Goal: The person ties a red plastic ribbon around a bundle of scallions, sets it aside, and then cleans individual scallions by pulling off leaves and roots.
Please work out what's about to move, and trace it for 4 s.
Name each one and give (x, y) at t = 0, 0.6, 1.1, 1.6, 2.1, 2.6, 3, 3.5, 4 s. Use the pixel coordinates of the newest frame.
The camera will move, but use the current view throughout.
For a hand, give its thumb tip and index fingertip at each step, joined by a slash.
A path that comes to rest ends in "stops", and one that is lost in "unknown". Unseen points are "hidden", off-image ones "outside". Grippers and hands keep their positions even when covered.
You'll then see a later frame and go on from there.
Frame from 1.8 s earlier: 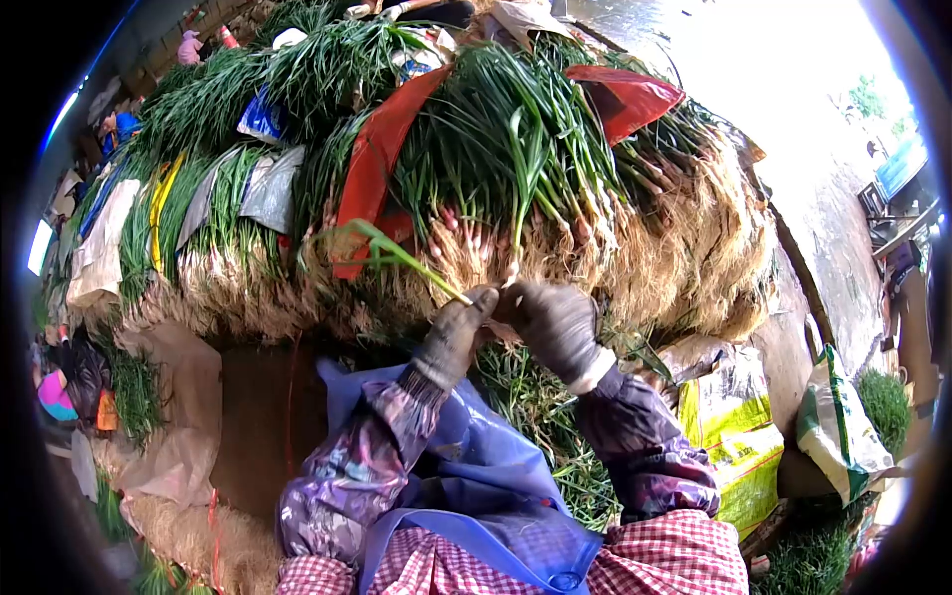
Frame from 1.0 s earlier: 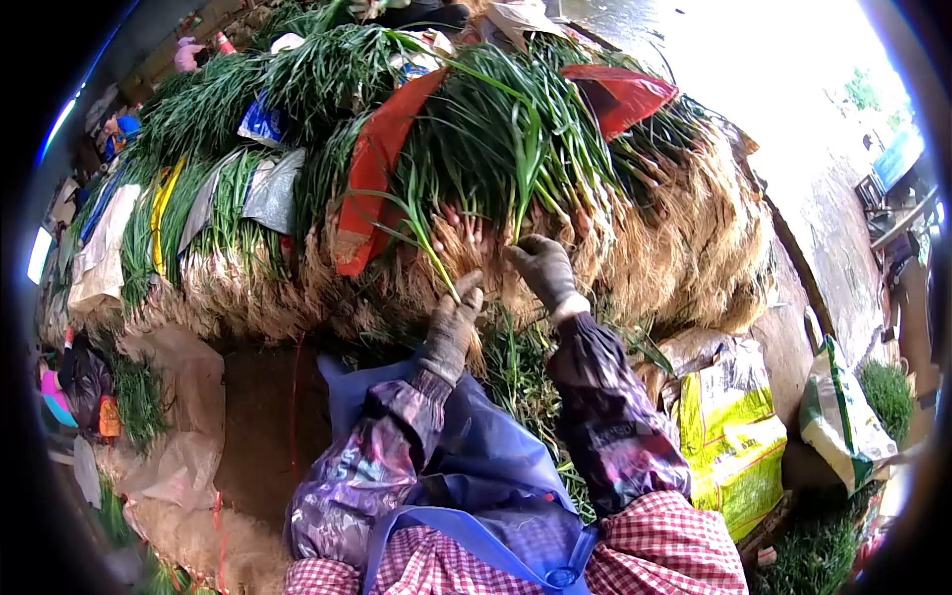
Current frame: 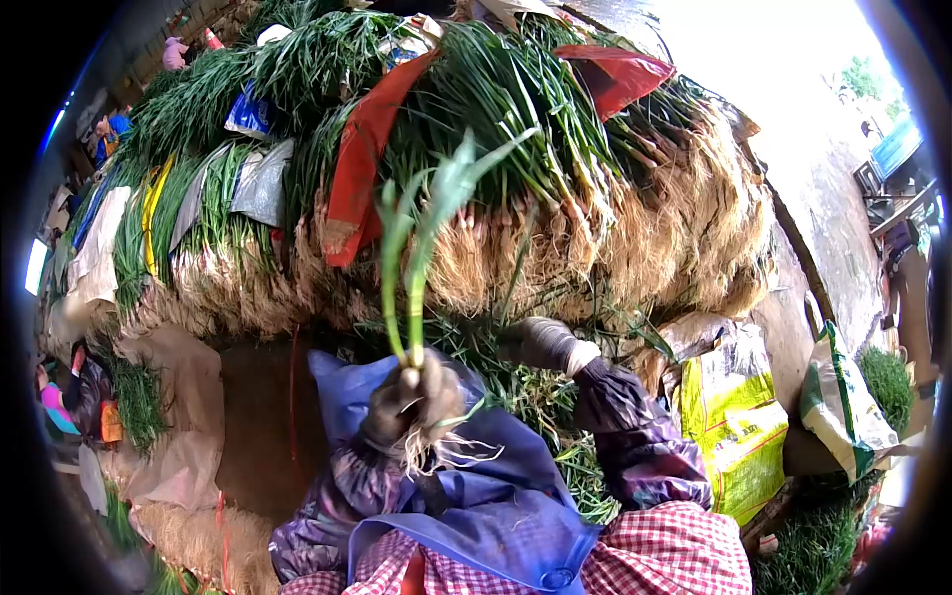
bunch of scallions: (408, 305) (456, 283) (431, 308) (390, 285) (422, 276) (438, 297) (423, 310) (380, 298) (407, 311)
left hand: (411, 372)/(430, 392) (477, 305)/(493, 308) (461, 356)/(462, 354) (402, 335)/(427, 316) (465, 297)/(465, 303) (448, 309)/(466, 315) (431, 326)/(450, 335) (407, 319)/(415, 322) (432, 333)/(441, 335)
right hand: (544, 296)/(551, 289) (505, 315)/(512, 292) (477, 316)/(483, 302) (518, 282)/(523, 272) (529, 252)/(527, 251) (481, 312)/(473, 267) (500, 282)/(498, 270) (514, 425)/(528, 414) (456, 392)/(451, 380)

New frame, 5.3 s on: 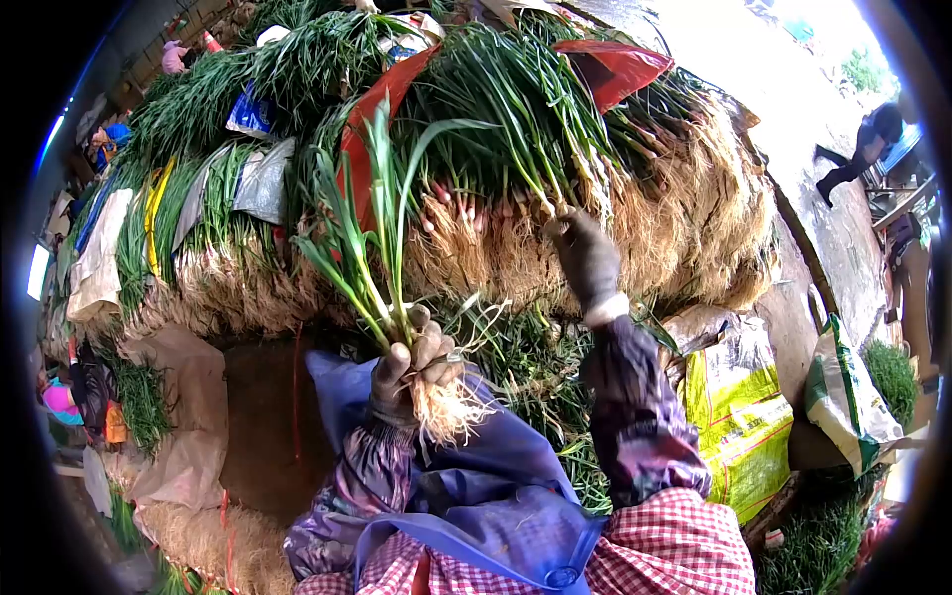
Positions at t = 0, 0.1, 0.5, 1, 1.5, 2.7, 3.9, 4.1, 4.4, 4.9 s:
bunch of scallions: (384, 290) (386, 280) (433, 276) (391, 290) (387, 315) (424, 280) (395, 286) (416, 288) (420, 290) (405, 277)
left hand: (404, 345)/(432, 318) (421, 332)/(434, 324) (469, 312)/(473, 302) (428, 330)/(435, 325) (403, 388)/(431, 359) (458, 318)/(470, 319) (423, 313)/(440, 312) (442, 321)/(457, 319) (448, 331)/(458, 330) (428, 316)/(447, 313)
right hand: (544, 233)/(556, 235) (550, 207)/(565, 204) (486, 317)/(498, 312) (472, 322)/(476, 321) (539, 324)/(537, 323) (490, 327)/(491, 309) (528, 329)/(526, 320) (499, 311)/(493, 278) (475, 335)/(466, 319) (558, 236)/(566, 224)

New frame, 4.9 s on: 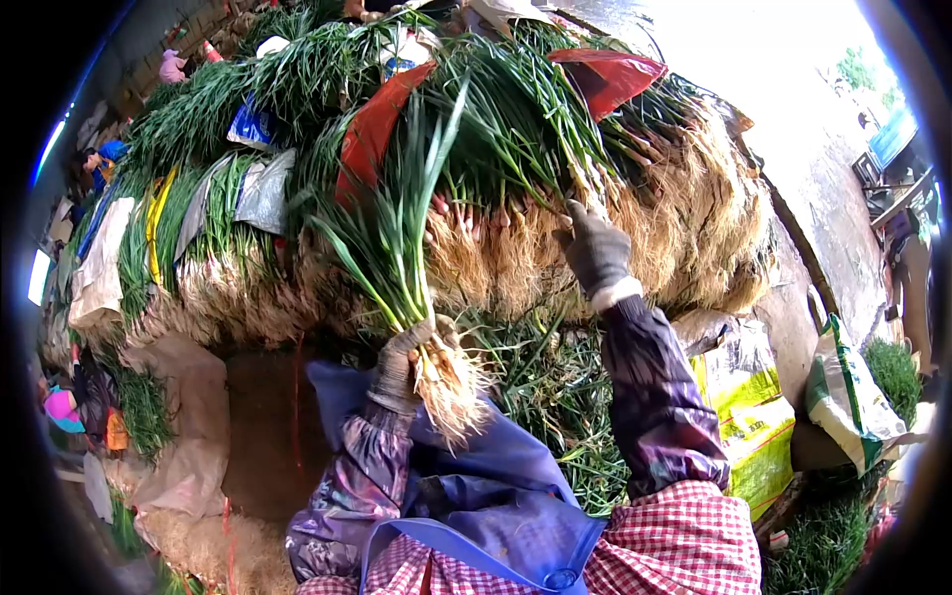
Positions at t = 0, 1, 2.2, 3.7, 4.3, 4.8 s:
bunch of scallions: (405, 286) (429, 305) (429, 301) (395, 284) (414, 303) (365, 302)
left hand: (427, 324)/(446, 321) (433, 347)/(466, 325) (457, 341)/(461, 334) (424, 319)/(437, 321) (440, 345)/(446, 335) (363, 367)/(379, 345)
right hand: (554, 244)/(562, 232) (468, 268)/(457, 281) (476, 293)/(483, 290) (494, 210)/(501, 207) (506, 281)/(502, 280) (507, 264)/(512, 269)

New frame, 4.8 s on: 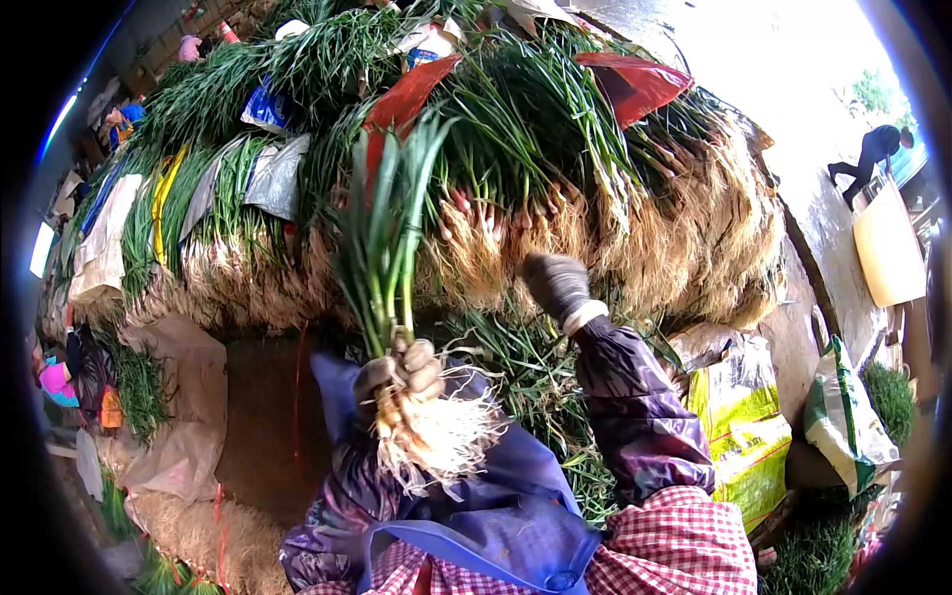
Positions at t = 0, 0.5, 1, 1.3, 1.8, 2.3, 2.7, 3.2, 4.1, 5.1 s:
bunch of scallions: (387, 300) (386, 294) (407, 295) (429, 297) (417, 311) (408, 311) (373, 299) (422, 288) (391, 311) (369, 304)
left hand: (381, 368)/(399, 346) (397, 345)/(417, 311) (426, 341)/(448, 325) (457, 338)/(470, 330) (436, 346)/(450, 336) (407, 340)/(443, 331) (379, 335)/(413, 303) (438, 313)/(452, 317) (384, 353)/(423, 330) (374, 342)/(397, 307)
right hand: (526, 267)/(531, 272) (542, 329)/(545, 328) (505, 252)/(504, 245) (466, 291)/(460, 294) (453, 300)/(458, 296) (436, 314)/(422, 301) (514, 292)/(523, 274) (477, 327)/(482, 300) (517, 322)/(512, 307) (507, 270)/(505, 273)

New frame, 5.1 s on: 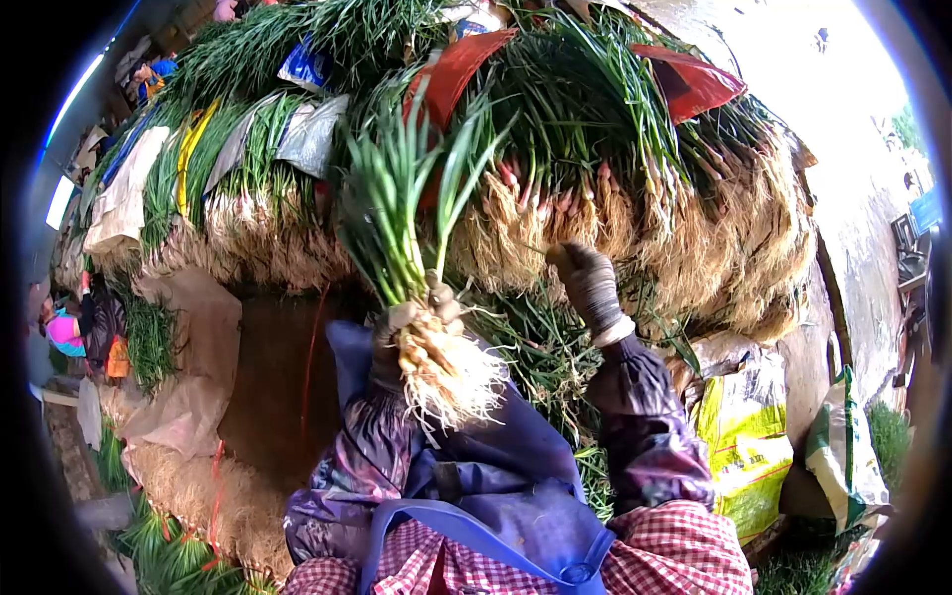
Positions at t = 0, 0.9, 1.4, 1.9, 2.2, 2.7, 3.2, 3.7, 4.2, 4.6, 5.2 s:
bunch of scallions: (405, 271) (448, 271) (453, 278) (453, 288) (380, 288) (431, 261) (416, 273) (392, 273) (440, 271) (426, 283) (433, 287)
left hand: (406, 311)/(434, 277) (459, 298)/(473, 296) (452, 302)/(485, 304) (462, 320)/(484, 326) (362, 329)/(417, 293) (434, 290)/(457, 294) (396, 308)/(461, 286) (397, 295)/(428, 284) (438, 294)/(482, 292) (418, 311)/(460, 309) (426, 313)/(460, 314)
right hand: (550, 251)/(546, 254) (503, 258)/(517, 257) (542, 261)/(523, 276) (524, 281)/(520, 277) (560, 376)/(569, 370) (481, 268)/(490, 259) (515, 204)/(517, 216) (574, 194)/(589, 194) (527, 291)/(523, 295) (550, 249)/(545, 250) (515, 317)/(527, 301)

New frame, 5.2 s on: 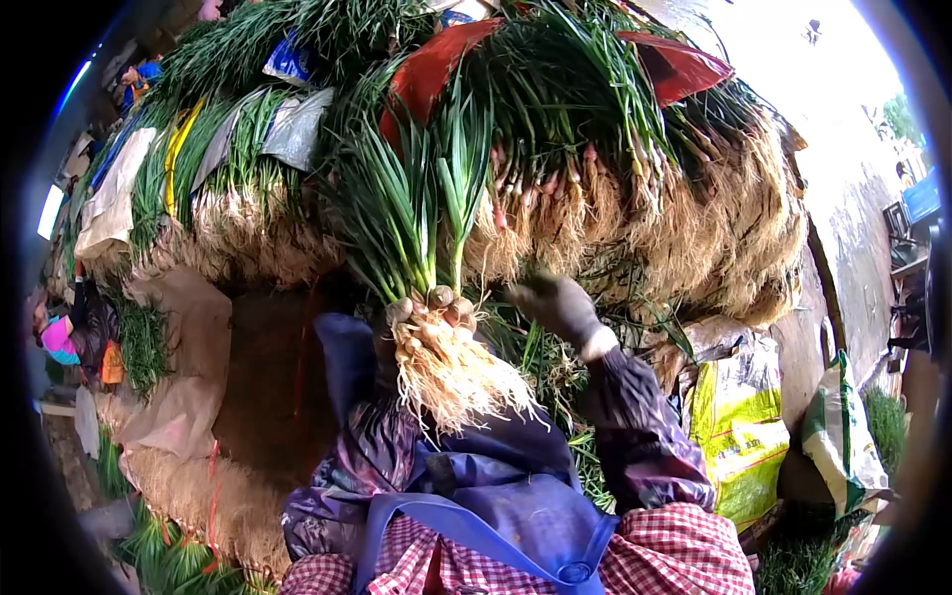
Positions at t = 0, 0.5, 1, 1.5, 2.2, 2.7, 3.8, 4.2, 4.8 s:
bunch of scallions: (419, 271) (429, 285) (373, 285) (425, 267) (421, 276) (351, 279) (406, 282) (412, 283) (395, 287)
left hand: (413, 296)/(447, 297) (428, 317)/(464, 321) (354, 324)/(387, 316) (404, 288)/(444, 291) (408, 306)/(458, 287) (311, 320)/(369, 286) (395, 308)/(441, 308) (386, 315)/(432, 312) (380, 317)/(419, 311)
right hand: (504, 301)/(516, 286) (521, 260)/(514, 270) (540, 341)/(554, 343) (490, 310)/(486, 297) (457, 237)/(448, 249) (550, 373)/(557, 366) (454, 296)/(455, 298) (453, 232)/(447, 243) (513, 244)/(506, 247)

